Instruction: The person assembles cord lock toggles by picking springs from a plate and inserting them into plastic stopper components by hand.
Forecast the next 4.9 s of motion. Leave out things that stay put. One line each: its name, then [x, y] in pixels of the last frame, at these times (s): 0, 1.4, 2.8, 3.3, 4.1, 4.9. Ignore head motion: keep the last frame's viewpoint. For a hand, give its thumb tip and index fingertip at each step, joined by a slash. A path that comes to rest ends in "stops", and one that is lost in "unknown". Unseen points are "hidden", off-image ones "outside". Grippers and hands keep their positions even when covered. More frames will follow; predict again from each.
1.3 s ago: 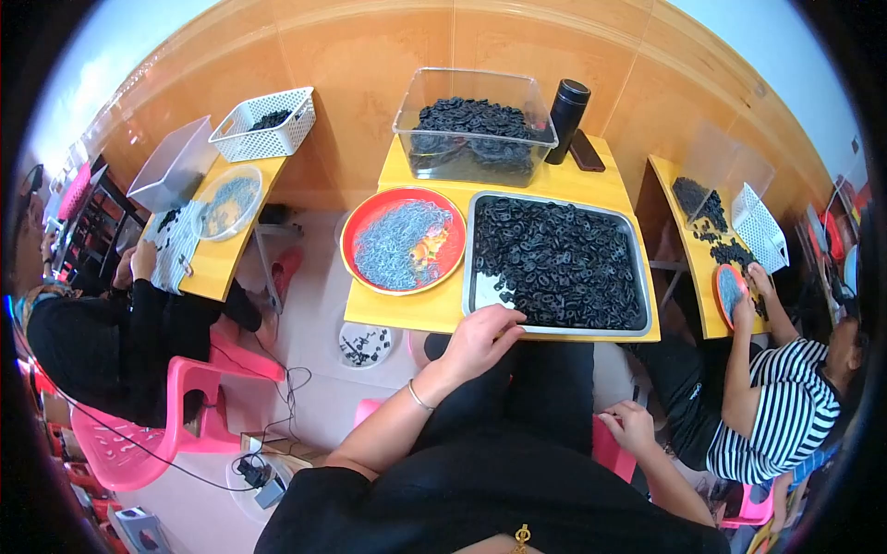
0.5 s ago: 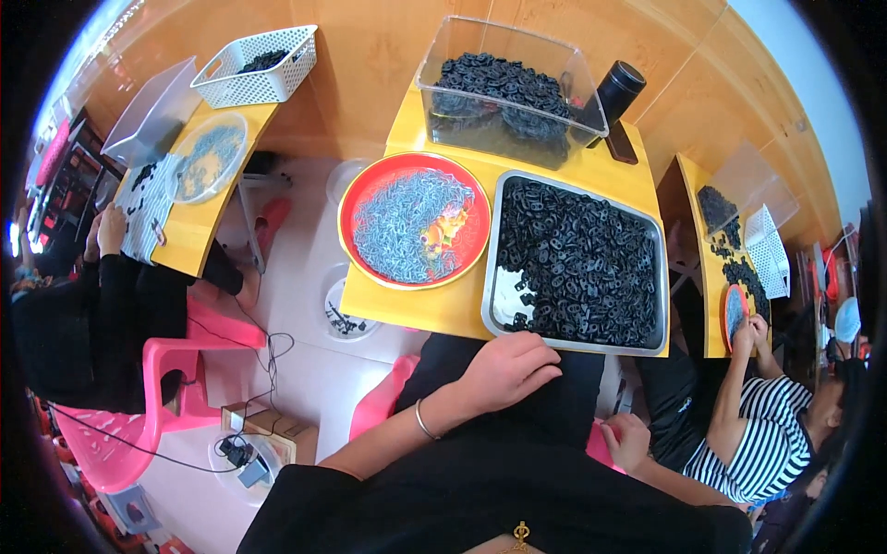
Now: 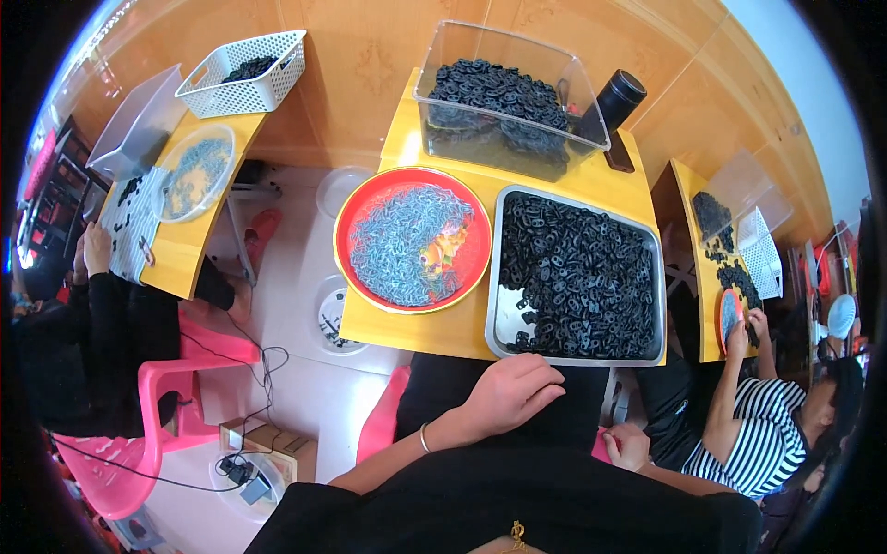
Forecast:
left hand: [563, 387]/[559, 377] [549, 373]/[546, 367] [548, 317]/[548, 312] [521, 297]/[531, 279] [434, 249]/[433, 245] [423, 260]/[424, 259]
right hand: [611, 435]/[614, 434] [614, 433]/[616, 434] [561, 324]/[567, 305] [567, 321]/[571, 313] stops

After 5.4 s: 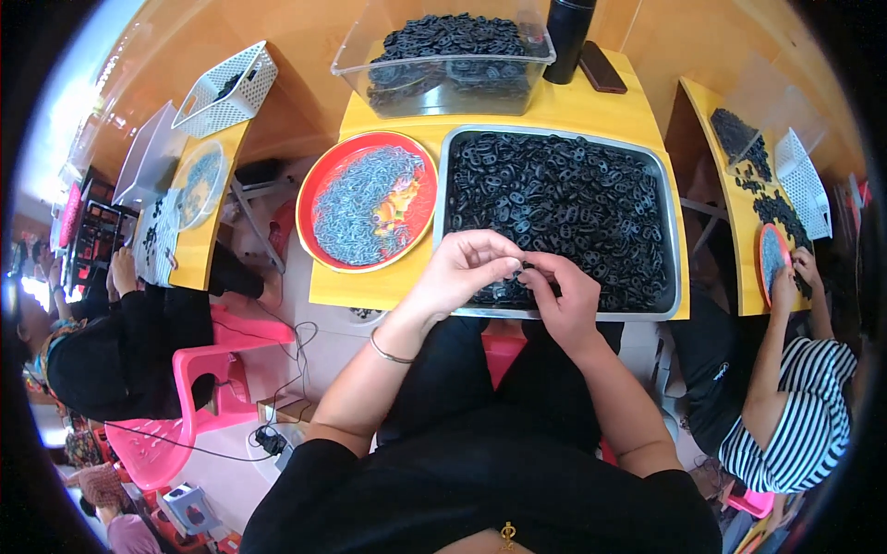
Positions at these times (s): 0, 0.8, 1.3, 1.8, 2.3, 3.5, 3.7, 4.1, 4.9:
left hand: [516, 260]/[522, 253] [515, 261]/[513, 239] [515, 261]/[511, 240] [519, 266]/[516, 240] [517, 259]/[519, 259] [517, 258]/[518, 260] [518, 263]/[520, 261] [505, 259]/[509, 251] [502, 272]/[505, 253]

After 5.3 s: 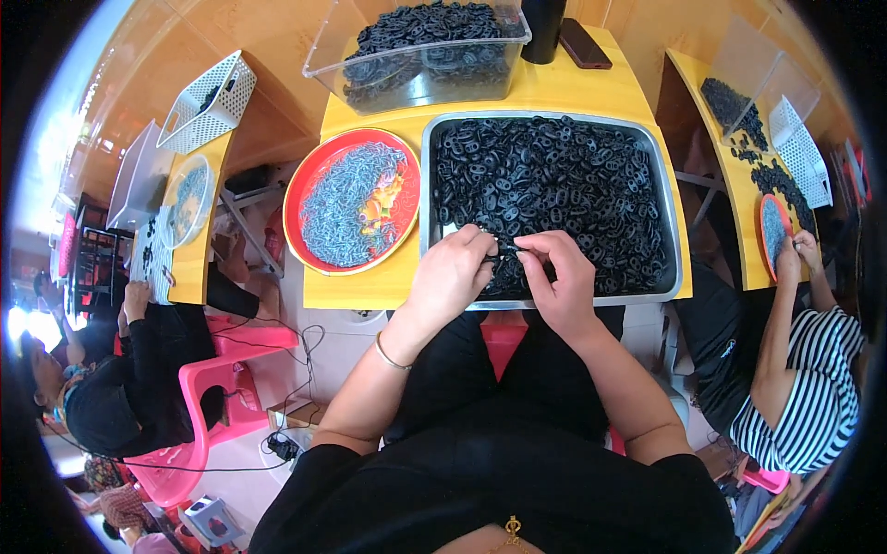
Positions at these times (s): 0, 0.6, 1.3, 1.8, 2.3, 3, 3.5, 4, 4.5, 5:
small black plastic toggle plunger: [511, 248] [513, 254] [515, 253] [516, 256] [515, 259] [515, 262] [512, 268] [514, 277] stops
black oval cord lock housing: [491, 258] [501, 255] [503, 253] [505, 254] [507, 256] [509, 261] [508, 269] [510, 277] stops
left hand: [491, 264]/[492, 248] [500, 255]/[500, 244] [497, 252]/[505, 237] [498, 255]/[505, 233] [499, 259]/[505, 243] [503, 260]/[508, 249] [502, 262]/[501, 245] [506, 273]/[492, 259] stops
right hand: [528, 251]/[527, 239] [529, 254]/[527, 247] [531, 253]/[527, 241] [524, 258]/[526, 245] [522, 261]/[525, 249] [517, 271]/[518, 243] [508, 283]/[507, 248] [509, 287]/[511, 261] stops

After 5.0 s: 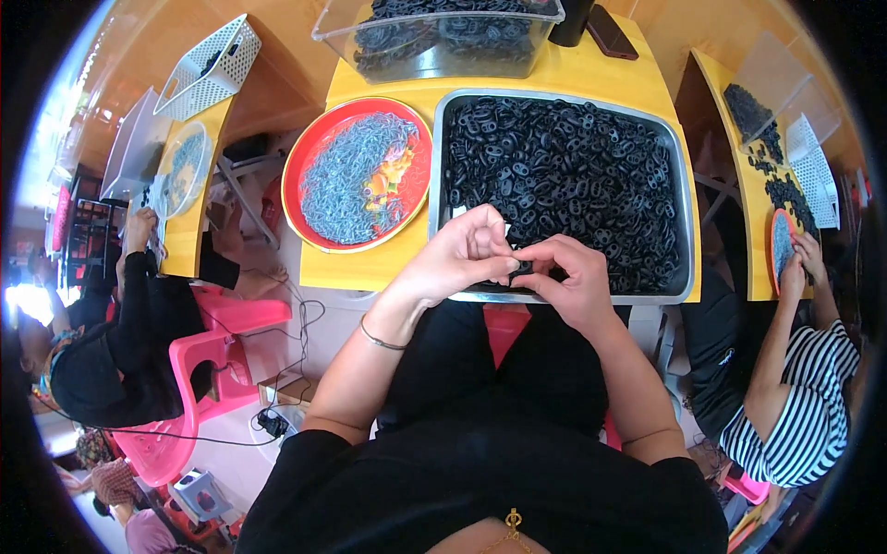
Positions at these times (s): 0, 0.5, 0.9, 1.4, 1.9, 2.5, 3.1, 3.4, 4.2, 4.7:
small black plastic toggle plunger: [525, 266] [526, 258] [526, 258] [526, 261] [522, 246] hidden hidden hidden hidden hidden
black oval cord lock housing: [521, 266] [521, 258] [521, 258] [522, 261] [517, 244] hidden hidden hidden hidden hidden
left hand: [518, 261]/[505, 240] [518, 253]/[510, 230] [515, 250]/[510, 228] [517, 256]/[512, 230] [507, 232]/[498, 217] [600, 24]/outside unknown
right hand: [521, 278]/[523, 252] [524, 272]/[524, 237] [523, 272]/[523, 235] [526, 273]/[525, 244] [522, 270]/[532, 224] [528, 260]/[528, 241] [525, 262]/[523, 249] [530, 255]/[527, 244] stops

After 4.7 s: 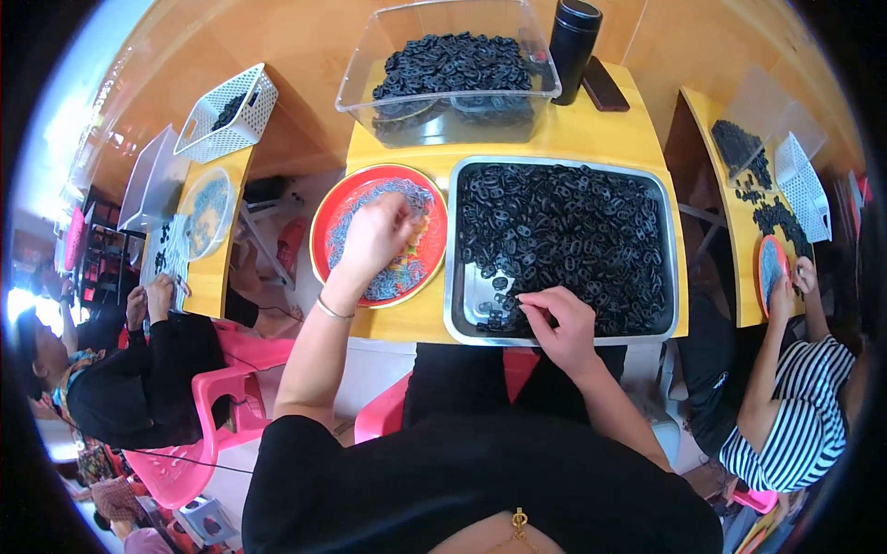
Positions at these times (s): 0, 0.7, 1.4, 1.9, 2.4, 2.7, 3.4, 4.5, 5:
small black plastic toggle plunger: hidden hidden [511, 290] [510, 296] [509, 300] [514, 285] [511, 296] [539, 360] [541, 336]
tiny metal spring: hidden [459, 296] [503, 292] [504, 296] [504, 300] hidden hidden hidden hidden
left hand: [416, 220]/[410, 216] [459, 299]/[458, 289] [500, 297]/[495, 278] [502, 300]/[496, 280] [503, 302]/[497, 280] [508, 299]/[500, 264] [511, 304]/[508, 291] [534, 363]/[533, 353] [522, 346]/[524, 334]
right hand: [531, 303]/[531, 294] [514, 268]/[511, 264] [524, 293]/[519, 282] [525, 296]/[519, 286] [524, 299]/[519, 290] [526, 293]/[519, 277] [523, 297]/[518, 289] [551, 355]/[552, 353] [561, 335]/[549, 325]

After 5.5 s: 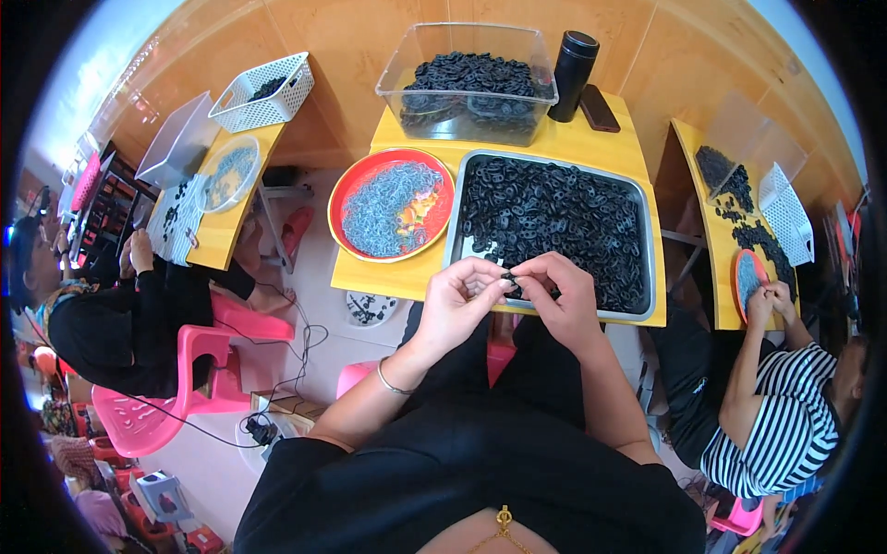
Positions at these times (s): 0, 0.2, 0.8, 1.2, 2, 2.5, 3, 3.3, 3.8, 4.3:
small black plastic toggle plunger: [509, 277] [509, 276] [543, 250] [623, 196] [651, 220] [711, 200] [735, 212] [733, 213] [714, 206] [703, 236]
left hand: [507, 281]/[508, 271] [508, 280]/[509, 271] [531, 269]/[531, 238] [606, 314]/[600, 231] [618, 359]/[631, 239] [619, 362]/[639, 268] [617, 364]/[636, 290] [617, 361]/[632, 287] [612, 367]/[630, 309] [609, 395]/[626, 343]
right hand: [527, 277]/[523, 267] [526, 273]/[525, 267] [553, 247]/[553, 242] [637, 189]/[622, 173] [667, 210]/[646, 192] [725, 201]/[720, 154] [732, 206]/[734, 158] [740, 217]/[746, 167] [735, 223]/[733, 170] [719, 231]/[720, 216]

